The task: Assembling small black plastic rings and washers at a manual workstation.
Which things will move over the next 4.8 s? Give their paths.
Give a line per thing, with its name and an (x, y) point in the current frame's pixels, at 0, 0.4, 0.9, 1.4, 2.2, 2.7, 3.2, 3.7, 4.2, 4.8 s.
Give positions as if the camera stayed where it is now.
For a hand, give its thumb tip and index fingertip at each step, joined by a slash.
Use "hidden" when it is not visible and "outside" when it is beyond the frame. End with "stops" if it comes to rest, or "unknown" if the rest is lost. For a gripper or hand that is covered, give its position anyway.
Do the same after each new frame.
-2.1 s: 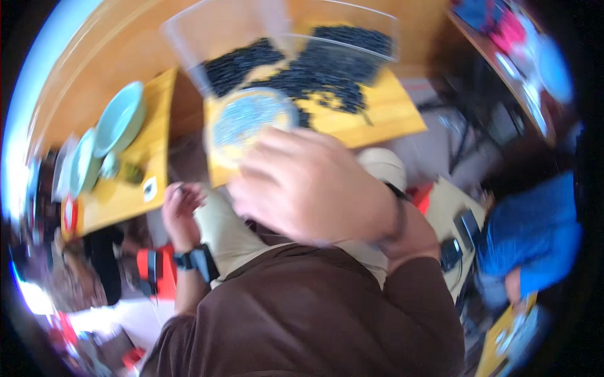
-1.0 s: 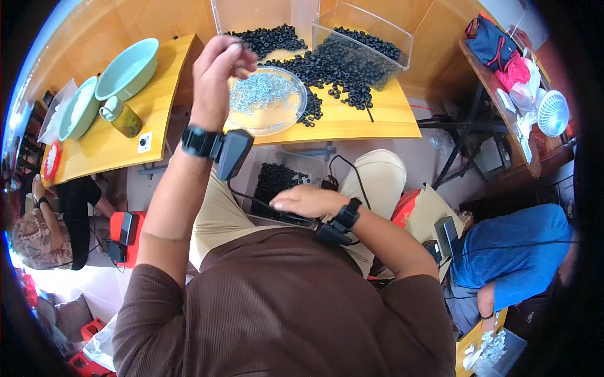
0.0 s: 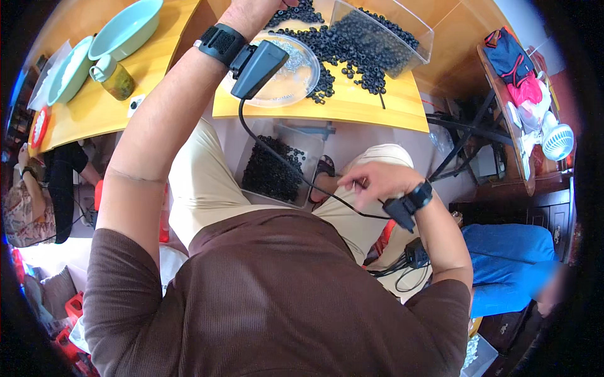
black plastic ring: hidden hidden hidden hidden (282, 47) (295, 54) (291, 58) (301, 66) stops
left hand: outside outside (429, 7)/(430, 18) (299, 62)/(305, 66) (279, 47)/(285, 50) (291, 52)/(296, 59) (287, 56)/(292, 61) (297, 63)/(302, 69) (299, 70)/(304, 75) (294, 66)/(300, 72)
right hand: (352, 199)/(346, 188) (396, 149)/(397, 150) (410, 210)/(418, 201) (360, 260)/(354, 239) (325, 44)/(317, 47) (320, 60)/(321, 58) (315, 70)/(315, 63) (316, 65)/(318, 62) (307, 72)/(308, 67) (303, 61)/(304, 69)

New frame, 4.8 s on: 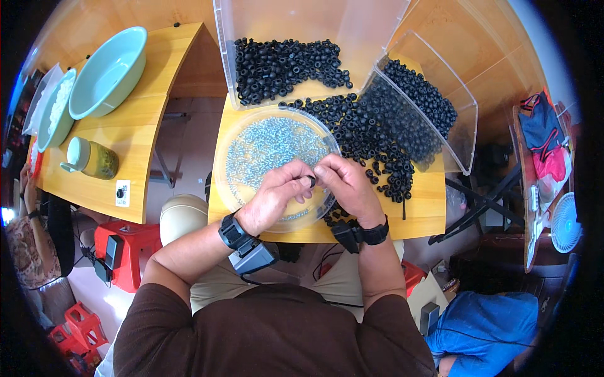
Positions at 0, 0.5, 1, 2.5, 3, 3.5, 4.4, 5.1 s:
black plastic ring: (311, 181) (304, 171) (316, 197) (306, 177) (310, 192) (298, 174) (320, 185) (314, 181)
left hand: (306, 179)/(313, 184) (299, 170)/(308, 174) (312, 201)/(319, 194) (305, 179)/(308, 179) (310, 197)/(309, 192) (296, 176)/(299, 175) (317, 185)/(323, 186) (309, 180)/(316, 180)
right hand: (318, 169)/(318, 174) (316, 169)/(318, 173) (317, 168)/(322, 177) (326, 174)/(324, 185) (317, 189)/(322, 198) (370, 158)/(371, 159) (328, 173)/(325, 167) (325, 172)/(319, 165)

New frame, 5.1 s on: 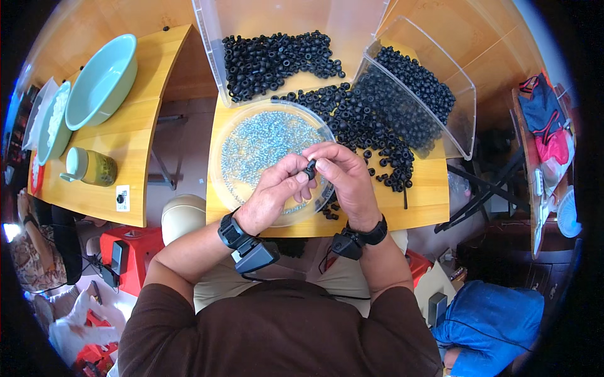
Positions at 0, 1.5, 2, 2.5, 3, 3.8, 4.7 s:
left hand: (304, 173)/(311, 173) (308, 177)/(317, 189) (298, 172)/(310, 187) (301, 171)/(315, 187) (303, 173)/(310, 194) (300, 165)/(313, 172) (300, 166)/(310, 171)
right hand: (320, 164)/(313, 157) (313, 181)/(320, 169) (300, 184)/(310, 168) (310, 180)/(316, 163) (308, 185)/(311, 169) (379, 138)/(382, 139) (304, 178)/(314, 167)

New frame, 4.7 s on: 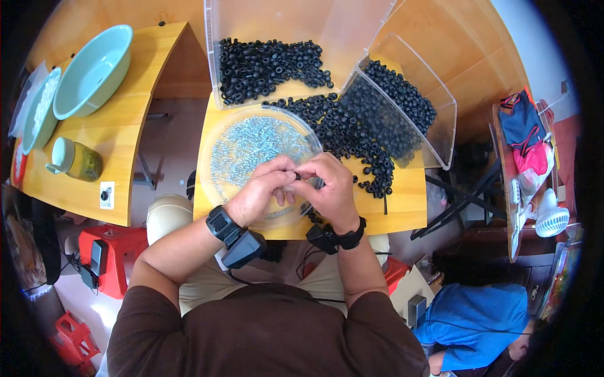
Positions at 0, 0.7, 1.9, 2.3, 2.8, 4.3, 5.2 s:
black plastic ring: (295, 175) (289, 167) (283, 164) (297, 178) (297, 180) (289, 169) (291, 170)
left hand: (289, 170)/(298, 176) (286, 166)/(294, 171) (276, 162)/(281, 166) (295, 181)/(299, 182) (296, 183)/(299, 184) (283, 167)/(289, 170) (285, 169)/(291, 171)
right hand: (292, 182)/(302, 172) (329, 168)/(334, 163) (302, 177)/(299, 173) (311, 169)/(313, 161) (314, 171)/(316, 163) (342, 164)/(343, 160) (343, 157)/(343, 150)

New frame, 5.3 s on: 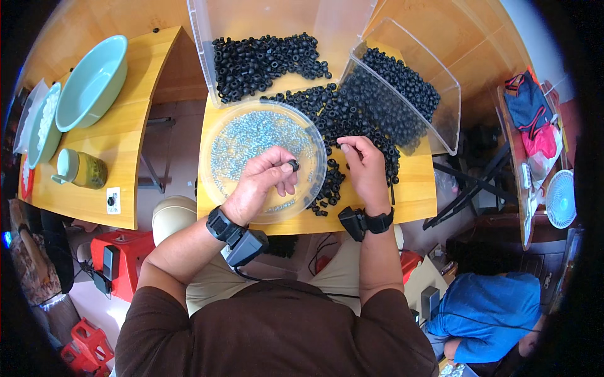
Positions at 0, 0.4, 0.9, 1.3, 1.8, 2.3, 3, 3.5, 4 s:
black plastic ring: (293, 165) (300, 175) stops
small black plastic insert: (339, 144) (306, 162) (305, 159) (310, 167) (306, 173) stops
left hand: (287, 164)/(293, 166) (296, 175)/(304, 176) (294, 173)/(302, 175) (293, 172)/(300, 174) (296, 178)/(301, 181) stops
right hand: (345, 148)/(343, 141) (311, 165)/(305, 155) (313, 161)/(305, 155) (318, 166)/(311, 162) (311, 173)/(304, 170) (317, 171)/(310, 168) (314, 172)/(309, 168) stops

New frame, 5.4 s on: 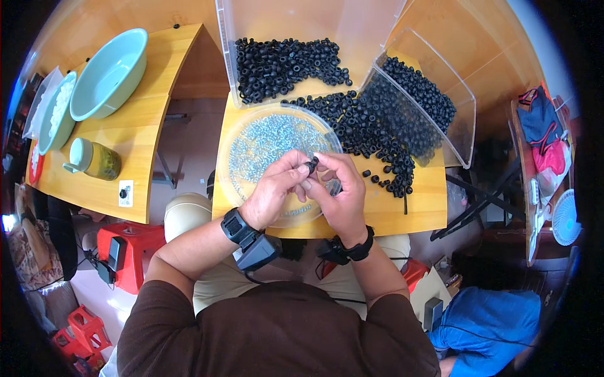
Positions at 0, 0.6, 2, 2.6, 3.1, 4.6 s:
black plastic ring: (310, 168) (315, 175) (314, 180) stops
small black plastic insert: (314, 161) (318, 168) (318, 178) (319, 173) (320, 178) hidden
left hand: (305, 165)/(312, 170) (309, 172)/(319, 174) (310, 176)/(321, 190) (305, 171)/(318, 180) (311, 181)/(320, 196) (312, 178)/(320, 187)
right hand: (309, 180)/(316, 158) (315, 180)/(322, 163) (311, 185)/(319, 172) (314, 181)/(322, 165) (319, 187)/(325, 174) (308, 191)/(319, 173)

